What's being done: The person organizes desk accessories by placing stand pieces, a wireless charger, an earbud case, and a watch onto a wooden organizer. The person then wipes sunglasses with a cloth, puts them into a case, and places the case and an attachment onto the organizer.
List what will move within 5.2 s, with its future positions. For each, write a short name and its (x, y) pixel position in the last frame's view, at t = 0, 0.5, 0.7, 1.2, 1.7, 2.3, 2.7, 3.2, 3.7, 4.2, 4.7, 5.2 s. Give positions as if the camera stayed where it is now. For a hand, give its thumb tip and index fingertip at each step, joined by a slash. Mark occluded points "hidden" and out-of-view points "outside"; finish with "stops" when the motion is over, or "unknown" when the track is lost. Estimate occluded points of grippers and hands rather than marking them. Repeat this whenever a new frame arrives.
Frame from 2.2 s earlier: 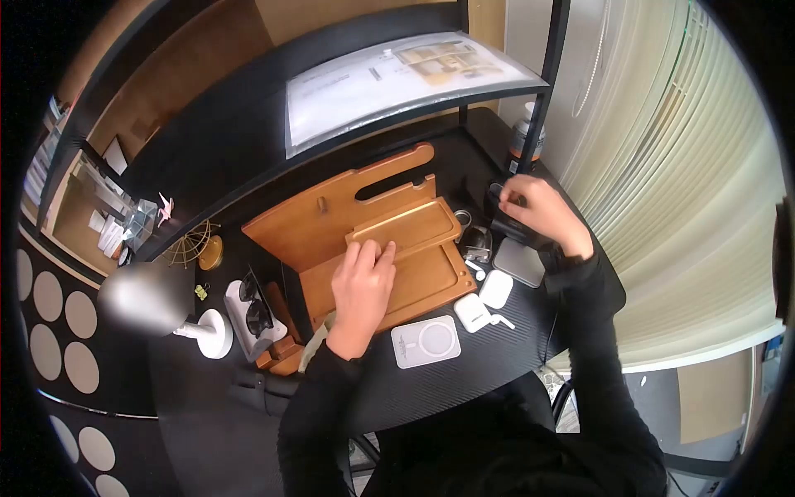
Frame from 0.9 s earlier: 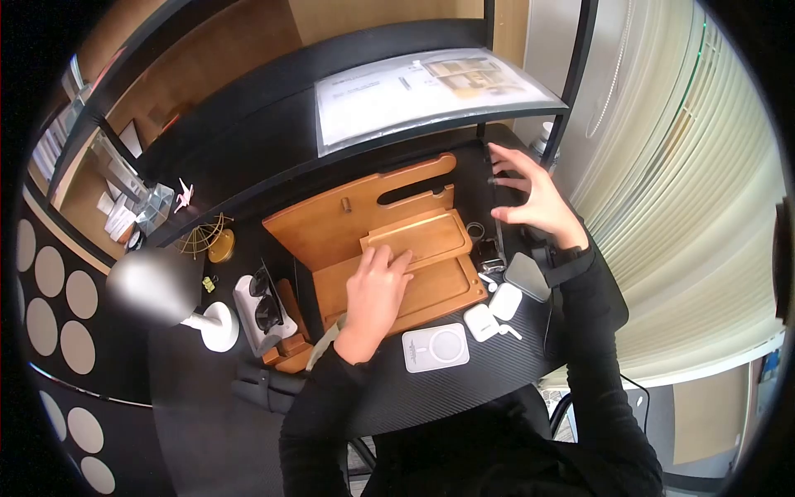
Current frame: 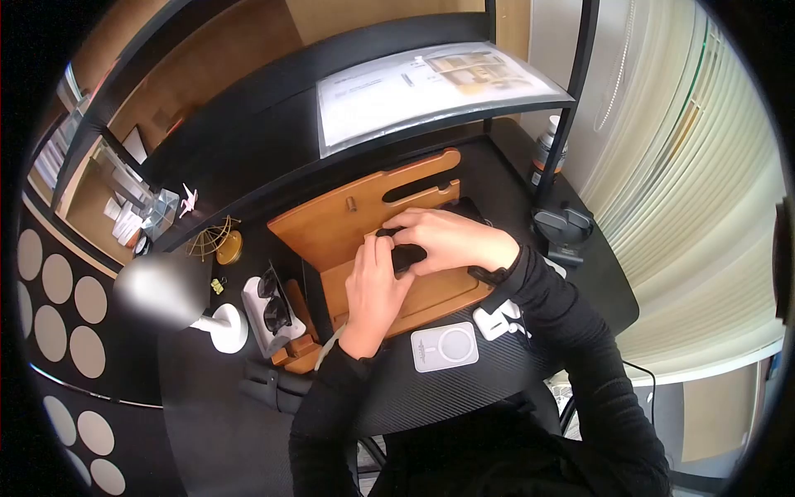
small white earbud case: (489, 323) (489, 323) (489, 323) (489, 323) (489, 323) (489, 323) (495, 324) (484, 322) (470, 310) (465, 300) (466, 302) (456, 315)
white earbud: (517, 328) (517, 328) (517, 328) (517, 328) (517, 328) (517, 328) (517, 328) (516, 326) (510, 288) hidden hidden hidden
white earbud: (500, 276) (500, 276) (500, 276) (500, 276) (500, 276) (500, 276) (500, 276) (500, 276) (500, 276) (500, 276) (500, 276) (495, 253)
left hand: (409, 269)/(392, 241) (413, 270)/(397, 241) (413, 269)/(397, 240) (415, 265)/(396, 237) (417, 264)/(401, 237) (478, 322)/(474, 304) (487, 347)/(502, 315) (478, 337)/(487, 302) (475, 305)/(482, 301) (479, 304)/(468, 282) (460, 282)/(479, 287) (462, 283)/(481, 287)
right hand: (418, 273)/(393, 245) (463, 255)/(462, 204) (456, 256)/(460, 208) (457, 244)/(461, 206) (453, 249)/(453, 206) (521, 301)/(506, 278) (520, 313)/(506, 285) (522, 331)/(522, 315) (512, 293)/(511, 286) (493, 279)/(505, 278) (501, 263)/(500, 260) (502, 273)/(503, 264)

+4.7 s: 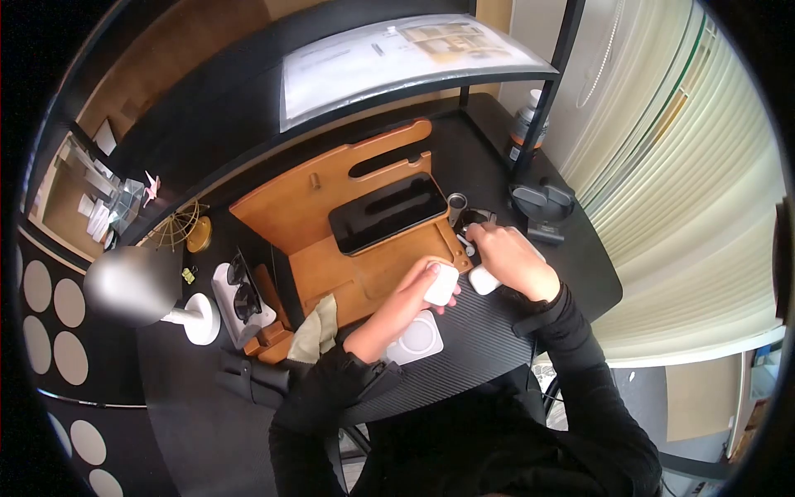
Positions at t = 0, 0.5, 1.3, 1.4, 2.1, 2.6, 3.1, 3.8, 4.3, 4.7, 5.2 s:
small white earbud case: (441, 283) (430, 297) (432, 284) (431, 281) (422, 280) (421, 283) (418, 271) (422, 264) (431, 267) stops
white earbud: hidden hidden (458, 263) (450, 273) (447, 282) (442, 273) (441, 259) (429, 261) (431, 254) (431, 256) hidden
white earbud: (467, 246) (470, 231) hidden hidden hidden hidden hidden hidden (454, 250) (445, 257) (442, 257)
left hand: (433, 262)/(454, 267) (436, 263)/(456, 267) (431, 257)/(445, 252) (433, 260)/(442, 253) (442, 268)/(439, 247) (432, 258)/(436, 244) (410, 265)/(422, 229) (415, 272)/(414, 213) (425, 278)/(425, 219) (430, 277)/(426, 220) (425, 274)/(415, 225)
right hand: (477, 242)/(476, 238) (478, 252)/(480, 243) (464, 268)/(474, 254) (457, 281)/(468, 267) (451, 285)/(465, 275) (439, 281)/(450, 268) (438, 268)/(446, 252) (439, 279)/(435, 252) (443, 259)/(437, 237) (437, 271)/(436, 248) (451, 268)/(422, 254)

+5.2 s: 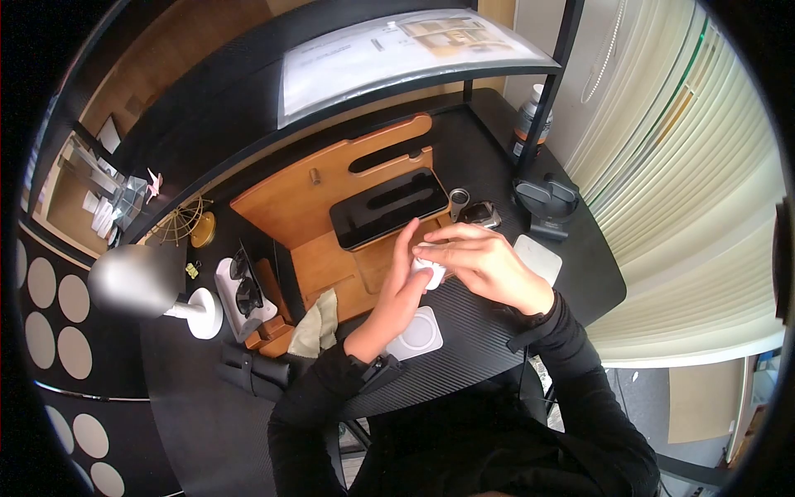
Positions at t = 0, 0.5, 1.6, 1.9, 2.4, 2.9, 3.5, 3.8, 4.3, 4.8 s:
small white earbud case: (429, 268) (431, 270) (435, 272) (435, 273) (429, 277) (431, 280) (433, 270) (429, 267) (413, 268) (411, 269)
white earbud: (437, 252) (432, 253) (457, 235) (464, 235) (476, 236) (473, 236) (459, 240) (451, 242) (440, 250) (430, 267)
left hand: (425, 269)/(415, 220) (419, 255)/(436, 239) (421, 252)/(430, 237) (425, 256)/(427, 242) (421, 264)/(430, 246) (423, 267)/(433, 249) (422, 259)/(426, 239) (422, 261)/(422, 240) (419, 253)/(412, 231) (407, 251)/(413, 229)
right hand: (451, 264)/(421, 249) (444, 259)/(433, 243) (457, 243)/(449, 227) (458, 268)/(440, 260) (459, 278)/(447, 261) (457, 275)/(445, 257) (455, 254)/(426, 233) (443, 254)/(436, 231) (443, 257)/(433, 238) (435, 273)/(432, 259)

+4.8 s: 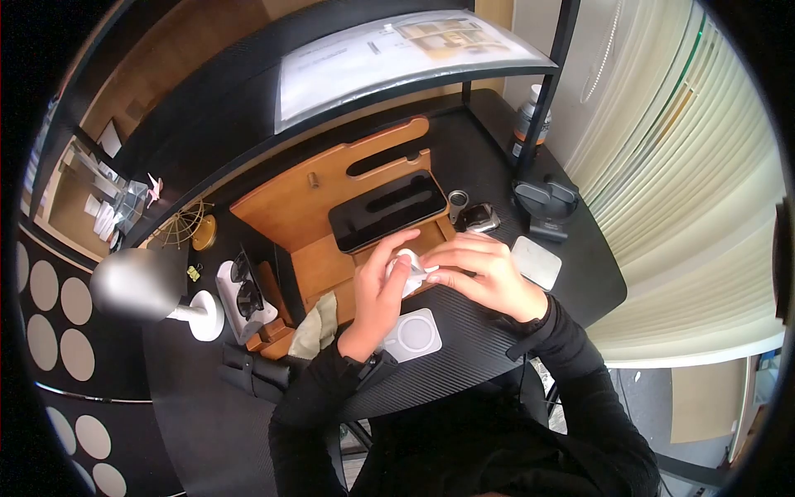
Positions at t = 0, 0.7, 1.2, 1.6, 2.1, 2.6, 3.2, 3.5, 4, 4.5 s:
small white earbud case: (409, 272) (420, 276) (422, 257) (413, 260) (399, 263) (385, 276) (378, 264) (370, 262) (368, 264) (361, 256)
white rounded earbud case: (488, 287) (488, 287) (488, 287) (486, 284) (457, 257) (398, 260) (389, 265) (384, 261) (376, 261) (366, 254)
left hand: (405, 254)/(411, 232) (412, 251)/(423, 251) (415, 257)/(431, 238) (403, 281)/(433, 258) (408, 282)/(403, 248) (388, 290)/(379, 255) (386, 289)/(385, 249) (383, 285)/(376, 250) (374, 278)/(353, 280) (365, 261)/(346, 269)
right hand: (432, 276)/(429, 262) (427, 277)/(424, 257) (454, 238)/(447, 217) (489, 304)/(484, 271) (443, 267)/(447, 242) (403, 263)/(397, 239) (393, 260)/(392, 243) (392, 275)/(389, 248) (390, 274)/(386, 245) (378, 268)/(373, 246)

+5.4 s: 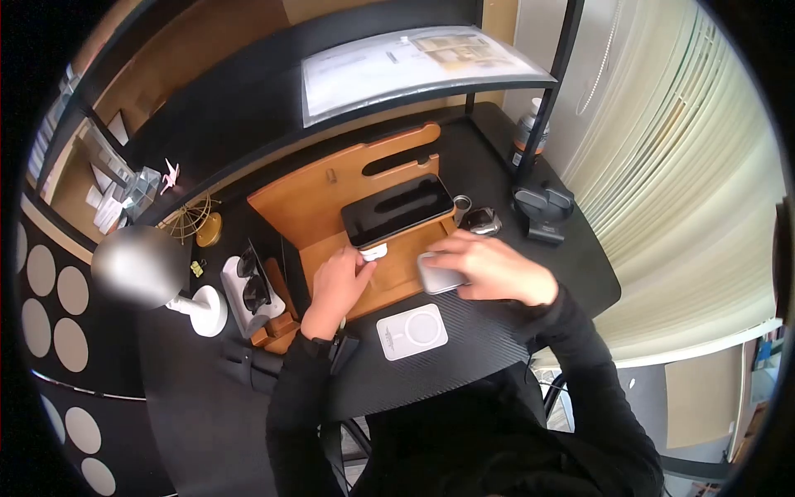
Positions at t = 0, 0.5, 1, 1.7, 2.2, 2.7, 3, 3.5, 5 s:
flat silver-grey case: (442, 272) (417, 235) (415, 232) (415, 232) (415, 232) (415, 232) (415, 232) (415, 232) hidden
white wireless charger: (412, 332) (412, 332) (412, 332) (403, 284) (403, 269) (400, 266) stops
black and silver smartwatch: (481, 221) (481, 221) (478, 226) (483, 235) (451, 249) (443, 249) stops
metal key ring with fob: (461, 207) (461, 207) (461, 207) (461, 207) (461, 207) (461, 207) (461, 207) (462, 202) (334, 185)
left hand: (372, 264)/(357, 266) (372, 264)/(358, 266) (399, 308)/(384, 298) (409, 306)/(419, 261) (414, 289)/(411, 267) (401, 289)/(411, 264) (395, 286)/(413, 263) (437, 330)/(448, 294) (341, 201)/(338, 208)
right hand: (465, 286)/(429, 259) (441, 281)/(424, 257) (489, 237)/(472, 209) (491, 252)/(481, 220) (448, 267)/(449, 231) (451, 259)/(446, 224) (466, 236)/(469, 216) (480, 234)/(458, 215) (536, 250)/(539, 216)

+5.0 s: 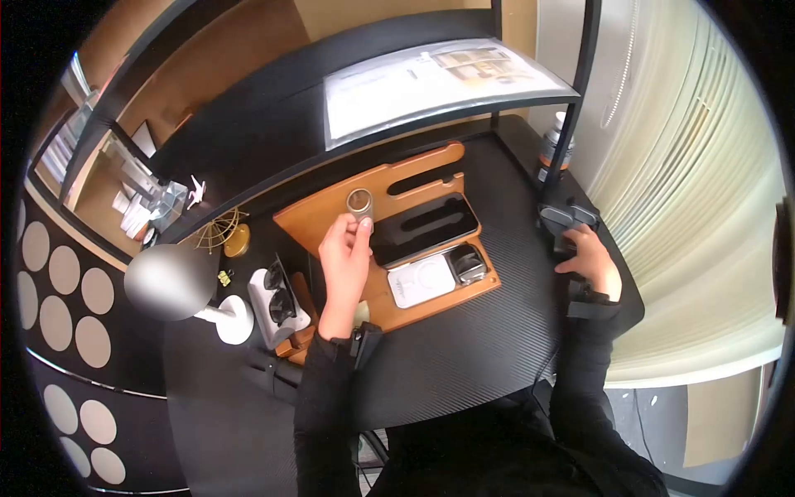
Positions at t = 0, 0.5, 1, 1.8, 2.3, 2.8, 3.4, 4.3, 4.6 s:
black headphones: (568, 221) (515, 174) (470, 169) (461, 167) stops
pale green cleaning cloth: (361, 313) (361, 313) (361, 313) (355, 330) (405, 332) (418, 329) stops
black sunglasses with white packaging: (278, 298) (278, 298) (278, 298) (278, 298) (278, 298) (278, 298) (298, 298) (276, 286) (285, 290)
left hand: (366, 220)/(363, 226) (364, 218)/(361, 230) (365, 218)/(363, 229) (355, 341)/(342, 321) (385, 328)/(394, 317) (289, 284)/(281, 279) (311, 310)/(292, 297) (274, 295)/(261, 298) (286, 317)/(271, 320)
right hand: (560, 268)/(564, 234) (535, 194)/(528, 173) (483, 210)/(479, 179) (475, 216)/(474, 182) (428, 297)/(411, 254) (430, 312)/(404, 311) (429, 317)/(409, 314) (425, 315)/(408, 313) (421, 317)/(398, 316)

